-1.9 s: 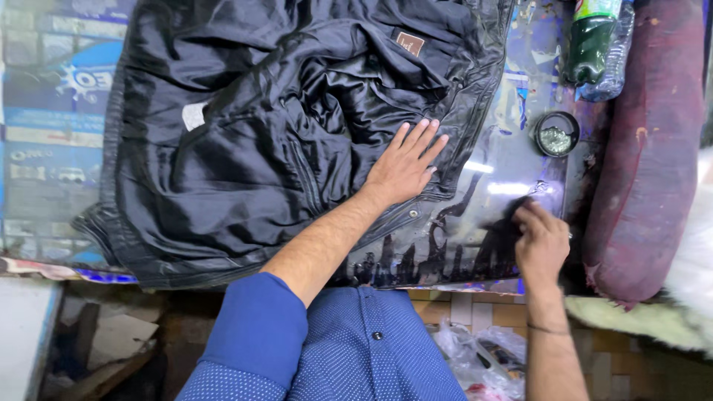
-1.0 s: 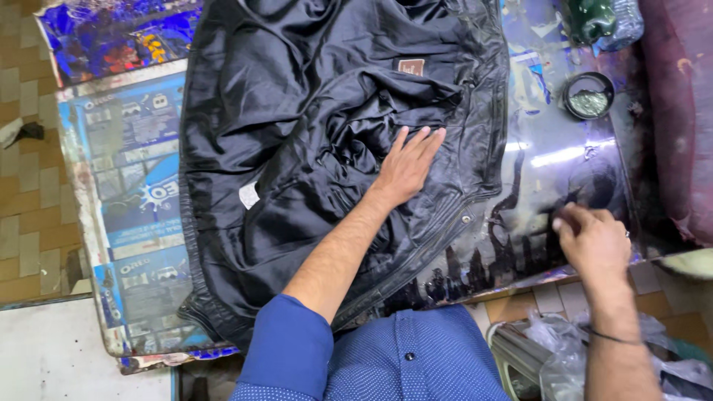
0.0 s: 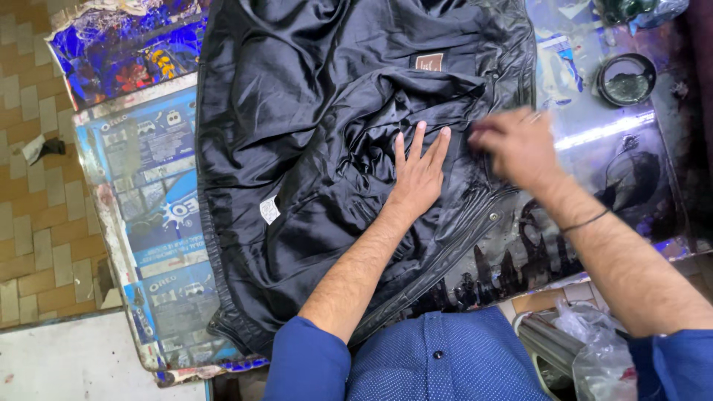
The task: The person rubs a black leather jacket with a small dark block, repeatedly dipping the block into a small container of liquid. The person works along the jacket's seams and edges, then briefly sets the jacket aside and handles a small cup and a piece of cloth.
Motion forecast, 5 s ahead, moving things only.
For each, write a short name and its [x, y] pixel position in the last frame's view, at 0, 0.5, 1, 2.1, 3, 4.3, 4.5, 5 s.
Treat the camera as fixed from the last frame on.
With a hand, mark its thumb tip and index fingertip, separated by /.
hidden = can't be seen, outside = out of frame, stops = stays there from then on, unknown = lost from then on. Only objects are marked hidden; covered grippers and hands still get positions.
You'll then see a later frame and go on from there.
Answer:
small dark maroon sponge block: [480, 135] [484, 130] [483, 126] [466, 214] [492, 146] [483, 228] [506, 219] [468, 214]
left hand: [437, 172]/[445, 130] [437, 168]/[443, 128] [438, 169]/[445, 127] [454, 252]/[427, 183] [457, 250]/[430, 178] [435, 220]/[418, 206] [445, 239]/[420, 202] [433, 264]/[400, 195]
right hand: [486, 147]/[473, 145] [492, 147]/[476, 140] [486, 138]/[479, 130] [471, 226]/[462, 215] [480, 154]/[484, 144] [501, 233]/[489, 207] [503, 229]/[513, 204] [459, 216]/[461, 211]

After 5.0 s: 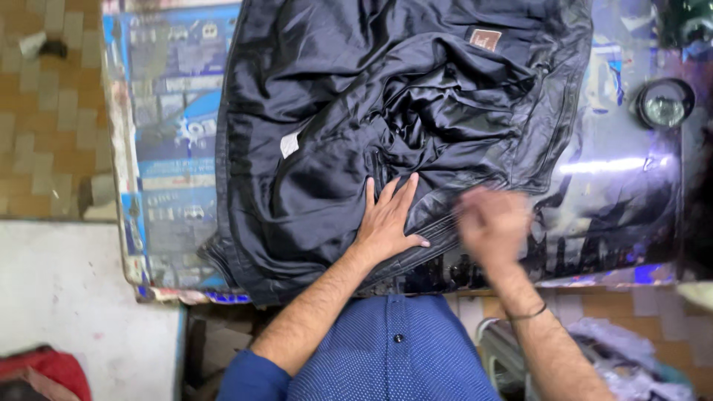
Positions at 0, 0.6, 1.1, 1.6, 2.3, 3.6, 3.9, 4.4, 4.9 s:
small dark maroon sponge block: [472, 206] [445, 200] [513, 200] [449, 242] [474, 229] [427, 217] [431, 216] [449, 241] [438, 223]
left hand: [426, 247]/[411, 174] [426, 251]/[413, 176] [392, 216]/[393, 191] [392, 202]/[385, 201] [408, 255]/[411, 210] [392, 262]/[389, 205] [389, 268]/[378, 203] [378, 281]/[381, 210] [376, 283]/[380, 213]
right hand: [462, 206]/[467, 201] [452, 198]/[454, 188] [500, 203]/[515, 193] [465, 249]/[466, 227] [453, 237]/[467, 227] [418, 223]/[420, 216] [411, 224]/[412, 218] [428, 245]/[424, 241] [421, 232]/[416, 230]

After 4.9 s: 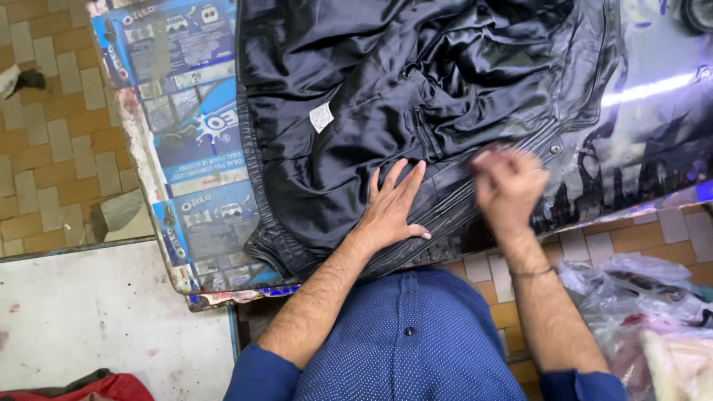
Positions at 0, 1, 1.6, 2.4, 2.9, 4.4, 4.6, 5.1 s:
small dark maroon sponge block: [487, 162] [548, 149] [590, 119] outside [690, 108] [504, 153] [494, 164] [459, 156]
black leather jacket: [412, 65] [412, 65] [412, 65] outside [412, 9] [431, 34] stops
left hand: [425, 240]/[420, 164] [427, 241]/[418, 169] [466, 194]/[458, 148] [524, 15]/outside outside [424, 139]/[424, 135] [432, 181]/[429, 148] [430, 210]/[406, 136]
right hand: [469, 175]/[465, 174] [552, 152]/[554, 142] [583, 138]/[586, 119] outside [678, 120]/[689, 99] [524, 157]/[517, 137] [500, 168]/[511, 146] [459, 163]/[457, 152]

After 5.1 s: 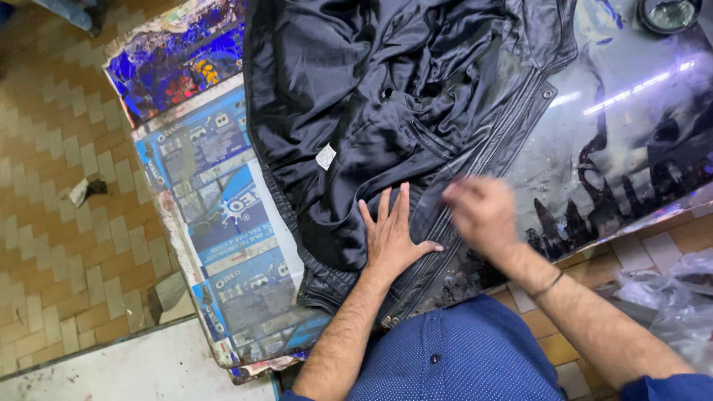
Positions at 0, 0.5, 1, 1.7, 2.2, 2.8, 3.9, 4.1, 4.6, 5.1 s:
small dark maroon sponge block: [456, 194] [457, 171] [461, 184] [442, 204] [451, 185] [508, 172] [440, 236] [465, 197] [452, 213] [492, 190]
left hand: [441, 251]/[401, 184] [443, 252]/[402, 185] [446, 251]/[406, 183] [448, 251]/[410, 184] [449, 248]/[411, 180] [437, 224]/[439, 192] [437, 270]/[397, 221] [438, 270]/[397, 221] [439, 274]/[397, 223] [434, 274]/[393, 226]
right hand: [458, 200]/[452, 191] [453, 190]/[450, 181] [453, 203]/[449, 199] [447, 212]/[437, 198] [445, 199]/[440, 184] [478, 197]/[479, 185] [444, 234]/[439, 220] [441, 213]/[442, 208] [447, 219]/[442, 209] [504, 202]/[493, 191]

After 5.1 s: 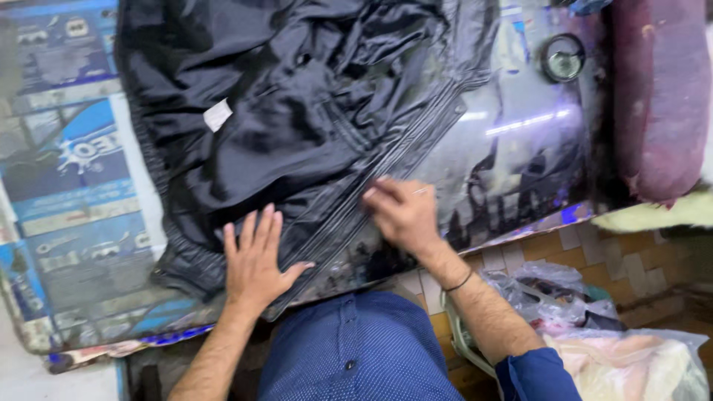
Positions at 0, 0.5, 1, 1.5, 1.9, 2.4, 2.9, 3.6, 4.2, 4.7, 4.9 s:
small dark maroon sponge block: [377, 195] [594, 59] [569, 153] [587, 163] [553, 161] [504, 211] [351, 215] [336, 257] [314, 231] [319, 227] [302, 243]
black leather jacket: [303, 84] [303, 84] [303, 84] [318, 132] [326, 118] [311, 134] [294, 147] [281, 168] stops
left hand: [309, 268]/[274, 213] [295, 253]/[271, 215] [291, 235]/[273, 211] [337, 177]/[330, 152] [361, 151]/[354, 128] [281, 211]/[275, 195] [258, 235]/[246, 237] [252, 252]/[261, 233] [253, 246]/[260, 219] [245, 247]/[261, 221] [242, 245]/[257, 223]
right hand: [385, 208]/[376, 196] [581, 82]/[594, 56] [561, 154]/[567, 141] [572, 171]/[571, 157] [563, 168]/[554, 162] [501, 215]/[499, 200] [366, 225]/[366, 199] [326, 265]/[339, 251] [300, 241]/[295, 236] [308, 237]/[306, 227] [293, 249]/[286, 247]

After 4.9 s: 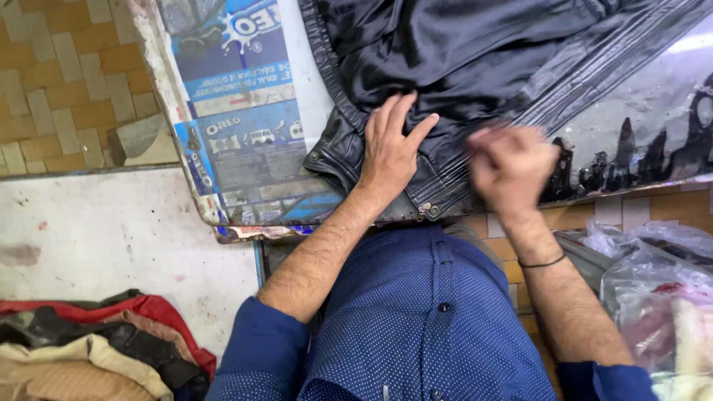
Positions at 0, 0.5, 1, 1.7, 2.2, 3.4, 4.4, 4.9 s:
small dark maroon sponge block: [488, 140] [458, 165] [436, 173] [417, 156] [390, 176] [398, 169] [485, 164] [598, 75]
left hand: [411, 139]/[437, 113] [423, 125]/[420, 117] [395, 163]/[405, 142] [380, 146]/[409, 134] [388, 145]/[411, 133] [393, 146]/[414, 131] [384, 153]/[410, 135] [387, 150]/[412, 132]
right hand: [473, 148]/[469, 143] [447, 166]/[450, 159] [422, 178]/[433, 170] [399, 156]/[402, 151] [382, 189]/[387, 179] [399, 184]/[393, 171] [492, 165]/[485, 157] [586, 96]/[588, 88]

